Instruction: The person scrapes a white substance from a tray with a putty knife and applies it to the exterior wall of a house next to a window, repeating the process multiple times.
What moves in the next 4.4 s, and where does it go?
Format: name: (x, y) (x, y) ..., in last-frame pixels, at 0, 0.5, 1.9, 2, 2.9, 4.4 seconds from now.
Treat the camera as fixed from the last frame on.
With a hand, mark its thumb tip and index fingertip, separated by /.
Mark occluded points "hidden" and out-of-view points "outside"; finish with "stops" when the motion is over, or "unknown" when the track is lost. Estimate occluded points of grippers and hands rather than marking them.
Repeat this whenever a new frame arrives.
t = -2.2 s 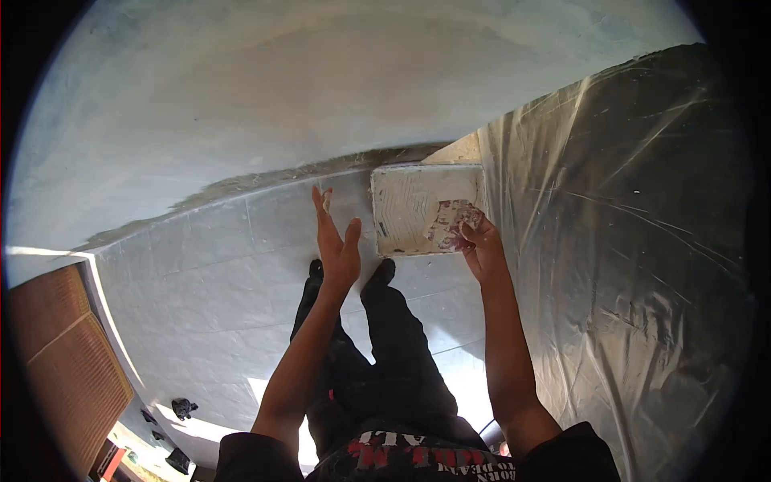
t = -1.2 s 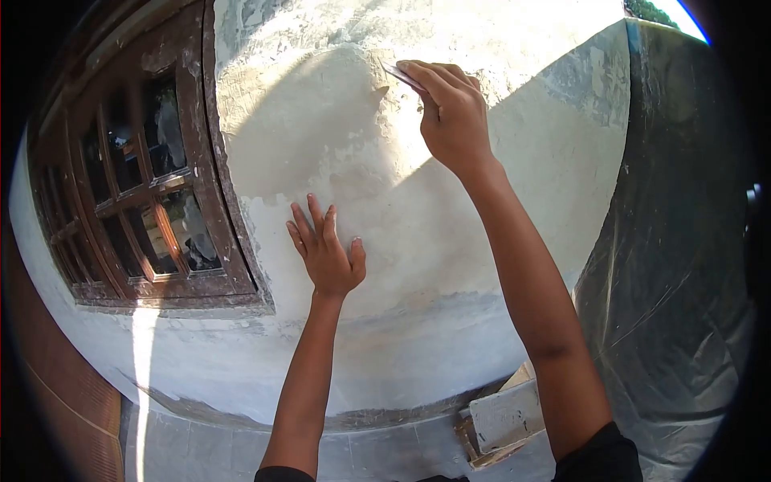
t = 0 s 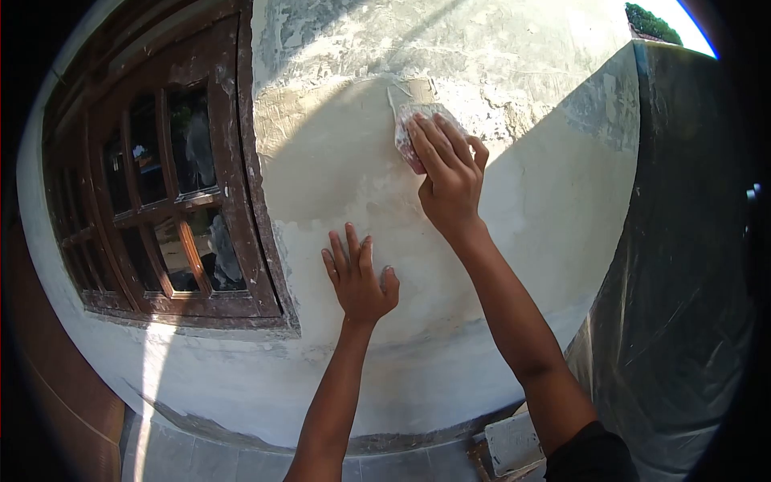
small pink putty scraper smeared with white plaster: (422, 133) (417, 154) (417, 204) (427, 237) (402, 140) (445, 223)
right hand: (433, 157)/(414, 126) (427, 181)/(409, 149) (425, 226)/(405, 201) (436, 252)/(418, 227) (413, 165)/(392, 134) (453, 245)/(437, 221)

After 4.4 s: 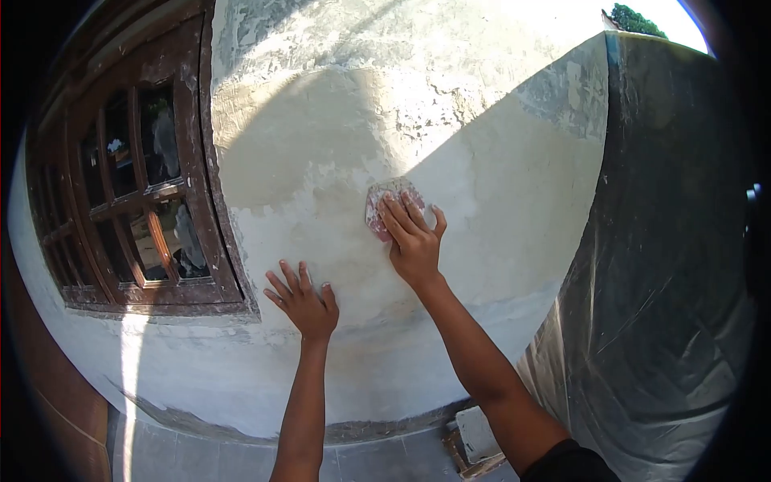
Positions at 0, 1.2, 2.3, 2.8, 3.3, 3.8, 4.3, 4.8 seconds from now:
small pink putty scraper smeared with white plaster: (392, 207) (518, 431) (497, 443) (506, 442) (493, 441) (489, 447) (498, 447) (518, 435)
left hand: (325, 284)/(304, 261) (471, 455)/(456, 453) (463, 450)/(467, 454) (463, 452)/(466, 456) (463, 451)/(470, 454) (463, 451)/(470, 454) (464, 451)/(471, 453) (467, 454)/(466, 458)
right hand: (401, 228)/(382, 205) (521, 429)/(516, 427) (502, 441)/(494, 443) (512, 439)/(503, 441) (494, 440)/(489, 439) (493, 447)/(485, 447) (503, 443)/(496, 446) (519, 433)/(514, 435)

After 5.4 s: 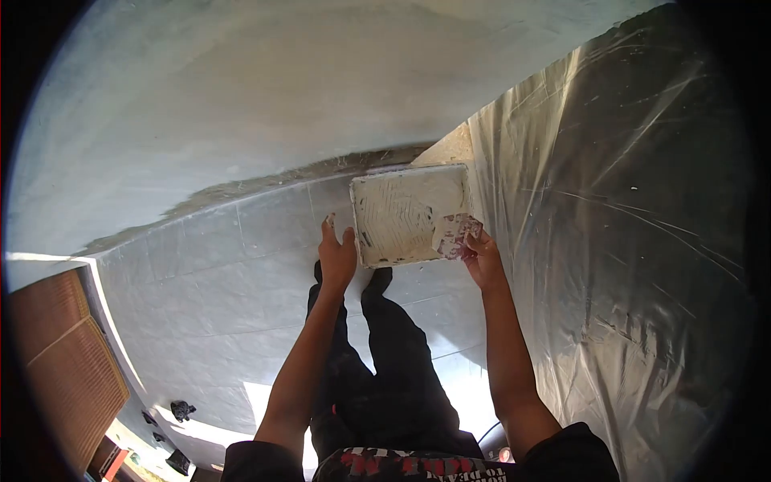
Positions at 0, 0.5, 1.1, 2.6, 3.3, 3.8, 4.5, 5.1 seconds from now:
small pink putty scraper smeared with white plaster: (457, 235) (506, 76) hidden hidden hidden hidden hidden hidden
right hand: (466, 233)/(461, 222) (532, 103)/(527, 52) unknown

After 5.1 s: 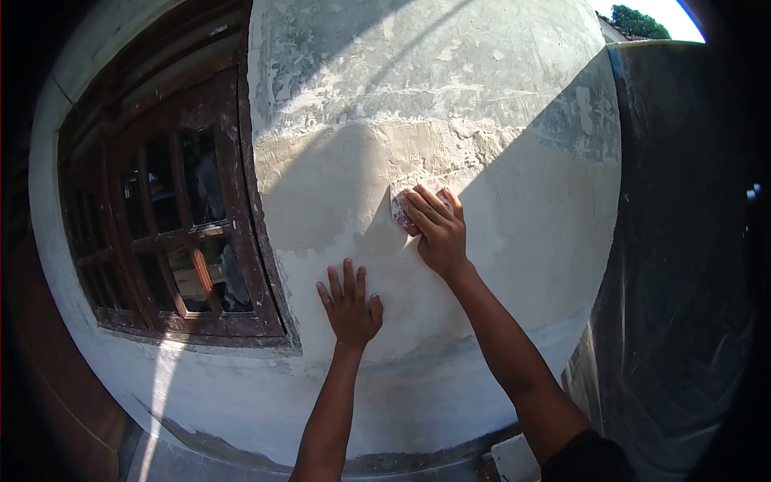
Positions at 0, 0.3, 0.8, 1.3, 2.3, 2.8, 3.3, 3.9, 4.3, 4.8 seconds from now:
small pink putty scraper smeared with white plaster: (416, 205) (472, 251) (448, 156) (458, 239) (459, 144) (450, 252) (391, 136) (414, 183) (429, 250) (494, 407)
left hand: (373, 298)/(359, 269) (374, 299)/(361, 270) (373, 302)/(359, 272) (373, 303)/(360, 275) (375, 305)/(362, 280) (375, 305)/(361, 280) (374, 306)/(361, 281) (374, 306)/(362, 280) (372, 315)/(361, 289) (396, 460)/(378, 434)
right hand: (425, 221)/(406, 203) (477, 269)/(463, 251) (454, 179)/(440, 152) (459, 263)/(449, 241) (471, 166)/(472, 138) (453, 271)/(443, 252) (409, 155)/(386, 130) (425, 209)/(403, 180) (434, 272)/(418, 254) (497, 411)/(495, 404)

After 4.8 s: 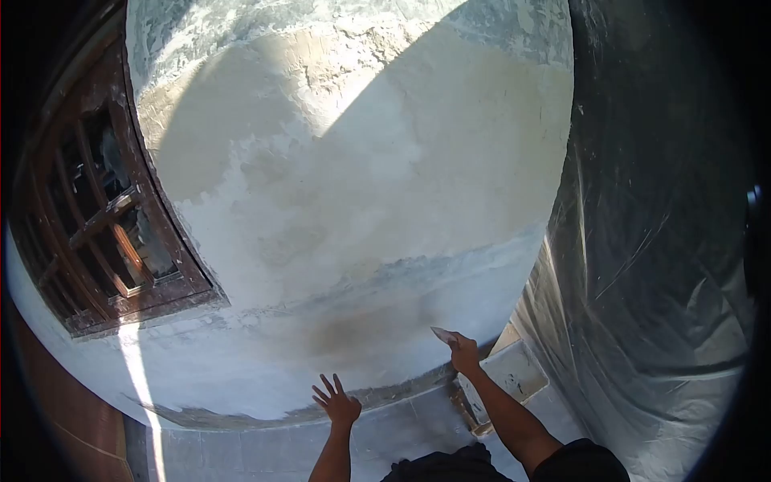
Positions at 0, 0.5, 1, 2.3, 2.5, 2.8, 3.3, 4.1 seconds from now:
small pink putty scraper smeared with white plaster: (446, 336) (527, 362) (525, 381) (515, 393) (515, 394) (515, 395) (499, 398) (497, 407)
left hand: (355, 401)/(332, 376) (447, 438)/(430, 431) (476, 420)/(464, 421) (474, 408)/(480, 413) stops
right hand: (449, 341)/(447, 333) (528, 361)/(526, 358) (532, 378)/(526, 375) (522, 389)/(513, 391) (522, 391)/(513, 392) (522, 392)/(514, 392) (504, 395)/(496, 395) (503, 405)/(495, 407)

